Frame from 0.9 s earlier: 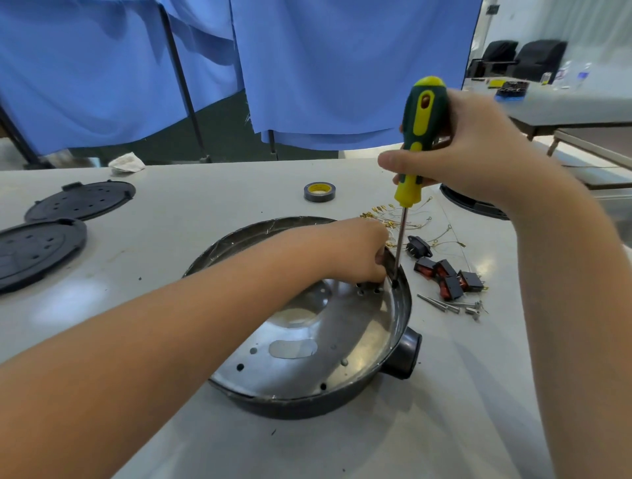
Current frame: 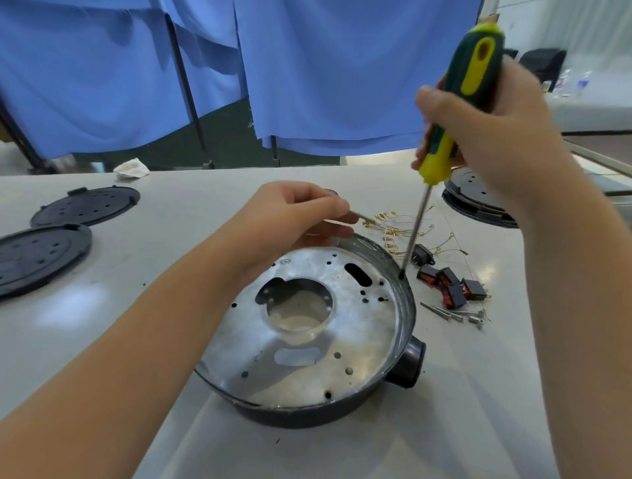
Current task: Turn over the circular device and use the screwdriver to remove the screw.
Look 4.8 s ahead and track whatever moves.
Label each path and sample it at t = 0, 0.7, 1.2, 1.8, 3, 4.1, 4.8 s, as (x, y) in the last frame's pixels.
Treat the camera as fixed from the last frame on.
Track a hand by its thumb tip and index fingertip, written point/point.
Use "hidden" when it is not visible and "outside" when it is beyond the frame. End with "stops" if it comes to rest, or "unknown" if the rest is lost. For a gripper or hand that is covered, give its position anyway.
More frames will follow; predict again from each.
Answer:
green and yellow screwdriver: (441, 153) hidden (595, 371) (499, 349) (531, 317) stops
round perforated metal plate: (301, 321) (301, 321) (301, 321) (290, 320) (296, 228) (249, 222) (247, 238)
black plastic ring housing: (304, 346) (304, 346) (304, 346) (304, 346) (295, 344) (316, 340) (332, 341)
left hand: (343, 207)/(347, 212) (359, 230)/(363, 234) (398, 350)/(379, 290) (382, 384)/(389, 338) (331, 320)/(349, 303) (262, 238)/(268, 252) (279, 257)/(289, 257)
right hand: (413, 90)/(431, 90) (370, 248)/(382, 230) (444, 312)/(443, 302) (418, 320)/(441, 295) (373, 283)/(389, 281) (392, 280)/(392, 298) (393, 270)/(415, 288)

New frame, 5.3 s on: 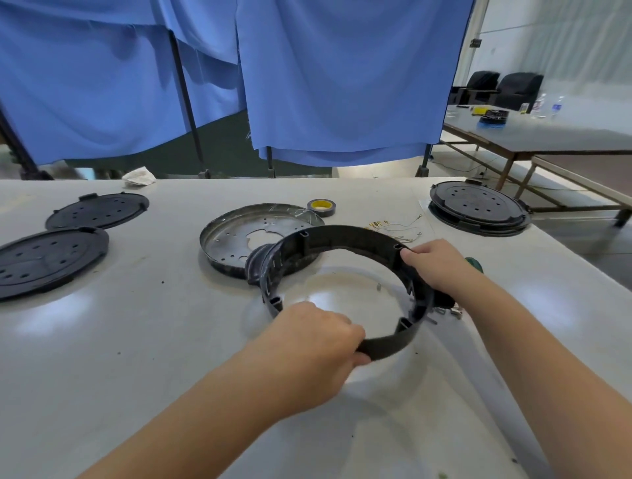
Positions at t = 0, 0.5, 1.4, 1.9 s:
black plastic ring housing: (346, 291) (296, 254) (319, 287) (325, 297)
left hand: (376, 345)/(348, 346) (306, 312)/(290, 322) (326, 351)/(309, 360) (335, 370)/(318, 373)
right hand: (401, 250)/(424, 264) (399, 250)/(391, 253) (456, 289)/(450, 293) (459, 318)/(457, 315)

